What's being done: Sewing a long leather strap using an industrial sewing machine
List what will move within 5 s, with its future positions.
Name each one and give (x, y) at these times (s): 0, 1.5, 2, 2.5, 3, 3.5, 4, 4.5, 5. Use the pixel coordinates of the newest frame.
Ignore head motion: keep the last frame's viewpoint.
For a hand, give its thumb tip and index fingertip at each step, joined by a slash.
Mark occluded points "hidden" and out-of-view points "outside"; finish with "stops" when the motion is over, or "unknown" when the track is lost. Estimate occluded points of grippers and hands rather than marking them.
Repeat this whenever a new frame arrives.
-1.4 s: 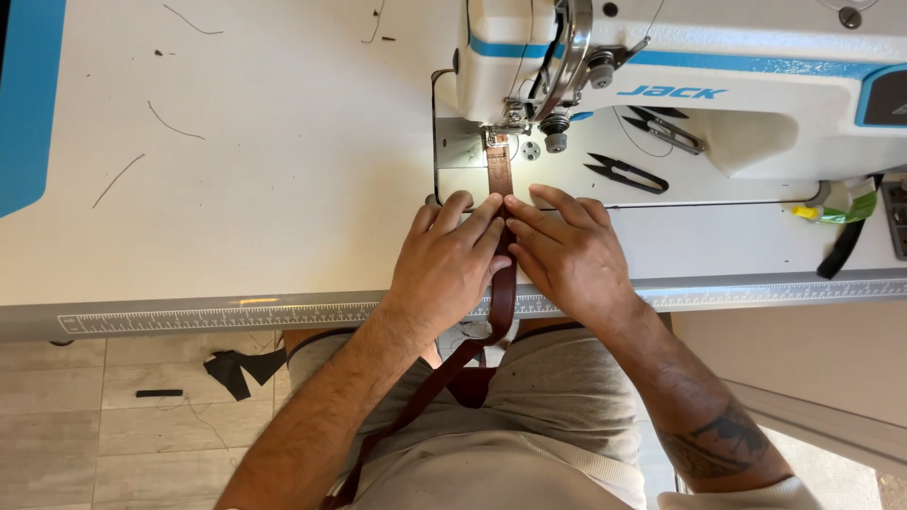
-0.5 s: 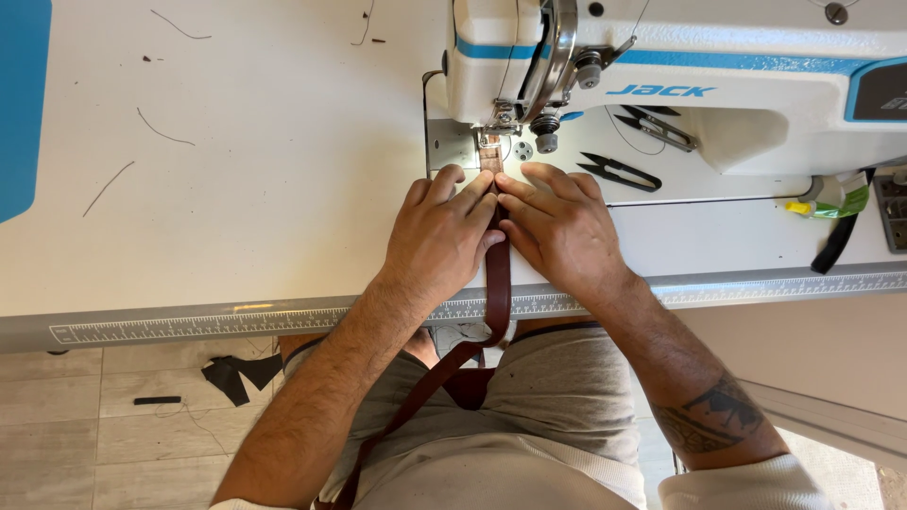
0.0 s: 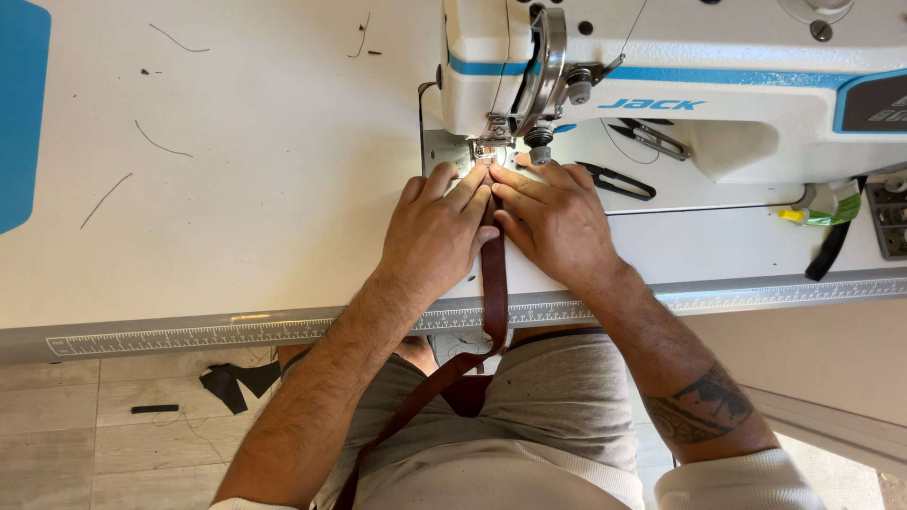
left hand: (497, 231)/(487, 189) (474, 262)/(485, 232) (473, 255)/(485, 225) (473, 235)/(485, 209) (474, 227)/(482, 197) (476, 266)/(479, 245) (480, 259)/(486, 209) (481, 248)/(483, 205) (477, 230)/(481, 188)
right hand: (492, 210)/(492, 188) (501, 249)/(489, 227) (498, 244)/(491, 218) (499, 224)/(490, 201) (499, 211)/(489, 187) (499, 258)/(490, 230) (499, 260)/(488, 232) (499, 251)/(490, 227) (498, 230)/(489, 207)

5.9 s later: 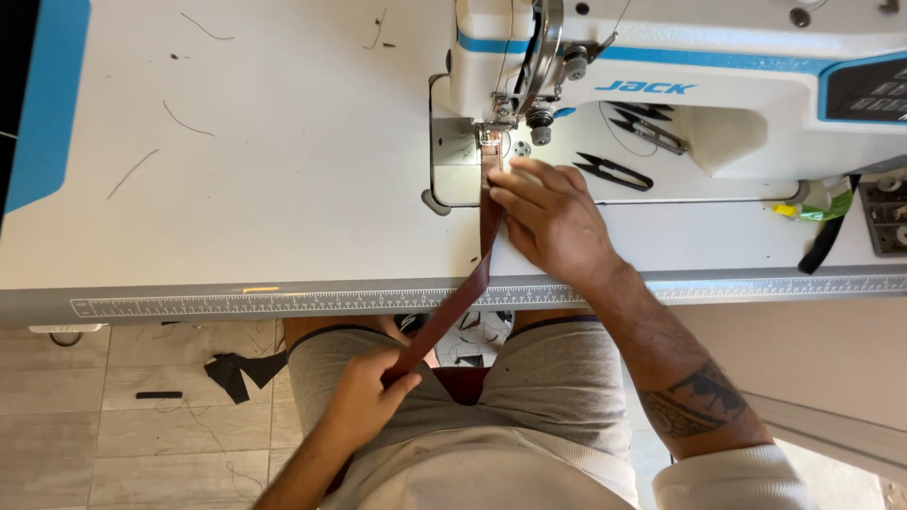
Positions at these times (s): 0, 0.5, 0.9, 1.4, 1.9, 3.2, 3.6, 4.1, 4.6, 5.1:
long brown leather strap: (475, 286) (497, 304) (490, 301) (490, 280) (490, 282) (489, 276) (489, 278) (481, 277) (483, 277) (471, 285)
left hand: (418, 374)/(419, 346) outside/(557, 455) (464, 243)/(481, 223) (474, 235)/(488, 210) (480, 230)/(486, 209) (488, 232)/(485, 195) (491, 221)/(487, 187) (490, 212)/(487, 177) (493, 223)/(489, 192) (492, 210)/(488, 181)
right hand: (503, 209)/(492, 194) (507, 284)/(496, 268) (512, 291)/(498, 283) (501, 214)/(493, 194) (497, 207)/(495, 192) (495, 199)/(488, 182) (495, 193)/(491, 176) (496, 183)/(492, 162) (497, 194)/(491, 180) (496, 185)/(493, 170)

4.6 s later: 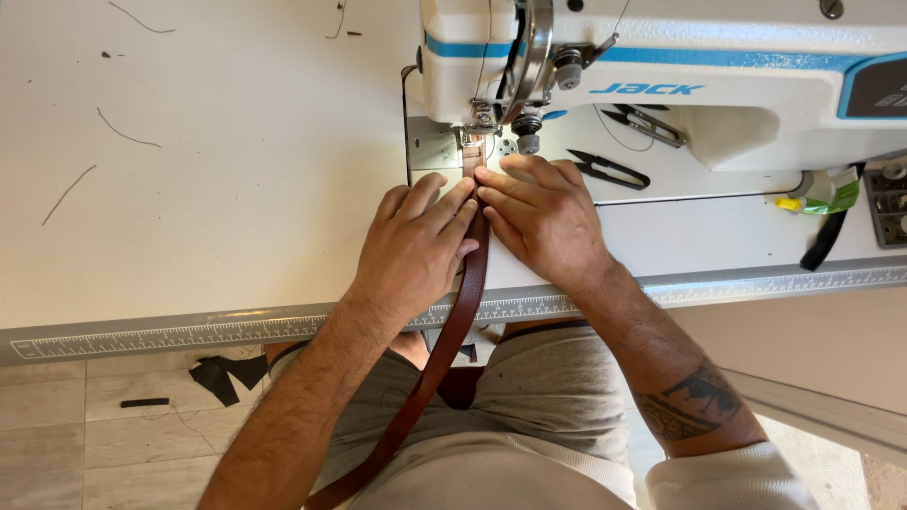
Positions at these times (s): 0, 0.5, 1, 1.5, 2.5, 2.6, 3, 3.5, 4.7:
long brown leather strap: (469, 297) (457, 305) (452, 306) (456, 283) (458, 236) (487, 248) (453, 251) (442, 267) (437, 276)
left hand: (478, 238)/(472, 203) (476, 223)/(470, 191) (475, 229)/(469, 190) (423, 114)/(440, 102) unknown
right hand: (481, 206)/(474, 189) (480, 196)/(476, 178) (483, 194)/(476, 174) (472, 185)/(466, 175) (474, 169)/(464, 172) (471, 170)/(463, 173) (448, 184)/(449, 186) (459, 193)/(449, 179) (465, 178)/(458, 168)

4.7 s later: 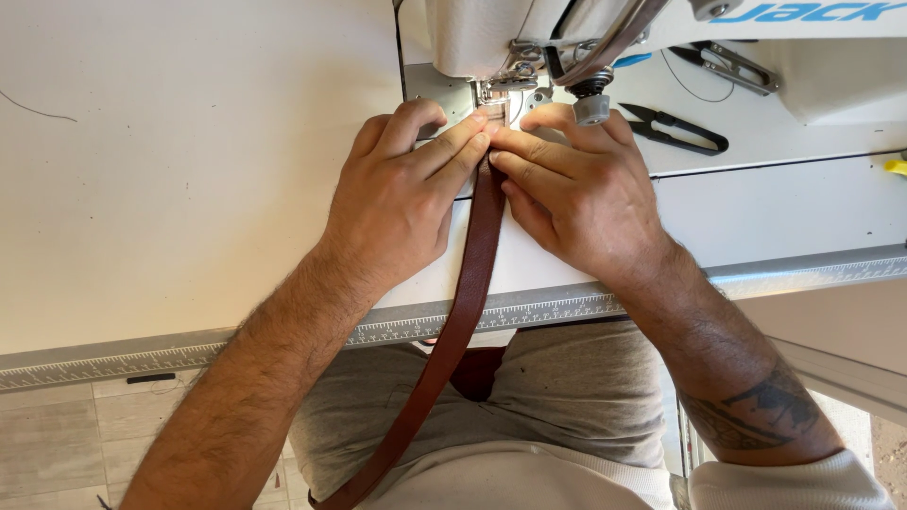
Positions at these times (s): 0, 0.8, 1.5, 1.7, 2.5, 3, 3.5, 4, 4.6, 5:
long brown leather strap: (469, 300) (471, 295) (514, 307) (513, 306) (509, 294) (506, 296) (506, 294) stops
left hand: (447, 172)/(486, 127) (440, 396)/(413, 361) (544, 424)/(503, 428) (492, 309)/(481, 275) (488, 208)/(489, 167) (480, 199)/(489, 155) (479, 204)/(485, 155) (500, 219)/(492, 168) (506, 215)/(495, 149) (509, 250)/(489, 210)
right hand: (505, 169)/(494, 153) (525, 160)/(505, 163) (514, 193)/(496, 192) (516, 191)/(500, 188) (524, 177)/(509, 171) (527, 173)/(504, 159) (528, 164)/(501, 136) (531, 168)/(503, 163) (533, 154)/(503, 135) (546, 146)/(507, 126)

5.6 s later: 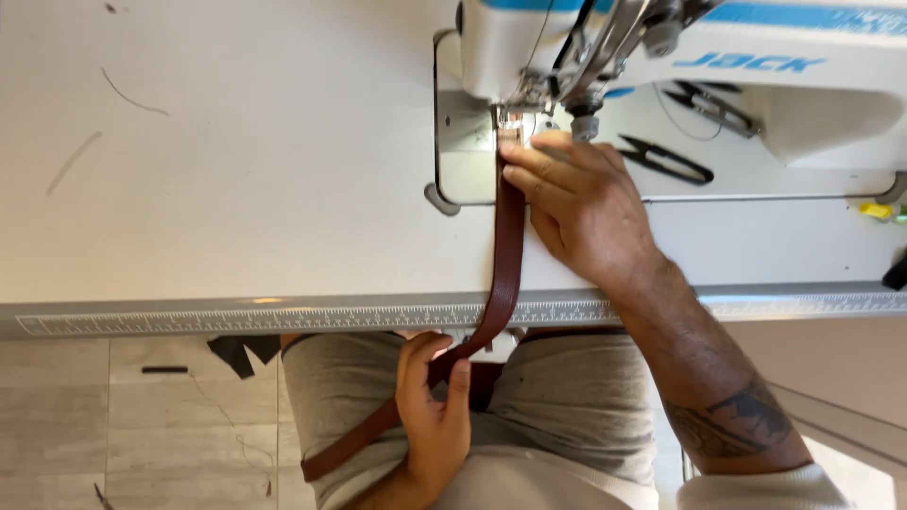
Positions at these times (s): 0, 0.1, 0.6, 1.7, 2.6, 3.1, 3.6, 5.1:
left hand: (458, 362)/(449, 341) (465, 356)/(459, 330) (526, 393)/(541, 394) (515, 370)/(531, 374) (519, 357)/(537, 363) stops

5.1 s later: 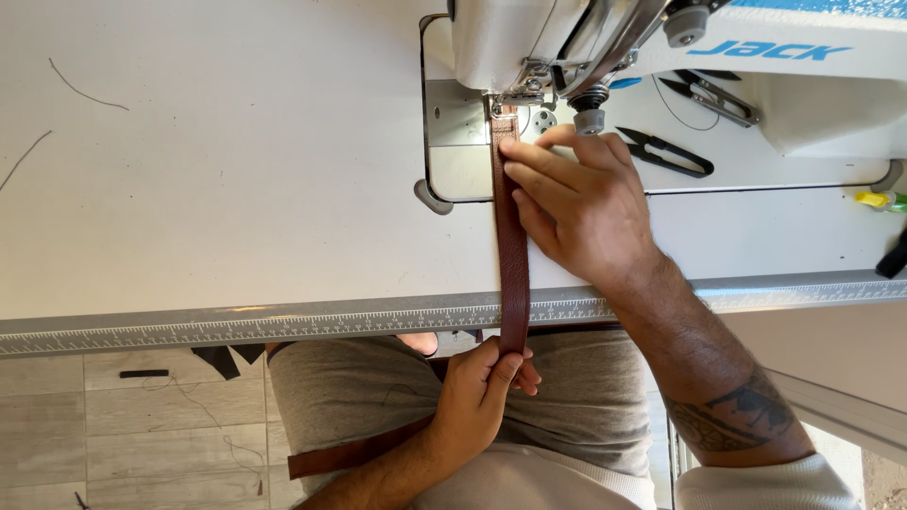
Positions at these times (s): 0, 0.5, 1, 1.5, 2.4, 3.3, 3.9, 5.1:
right hand: (516, 184)/(506, 169) (507, 193)/(500, 172) (512, 185)/(501, 165) (505, 192)/(496, 167) (503, 194)/(493, 167) (500, 200)/(493, 170) (500, 196)/(491, 168) (489, 210)/(487, 155)

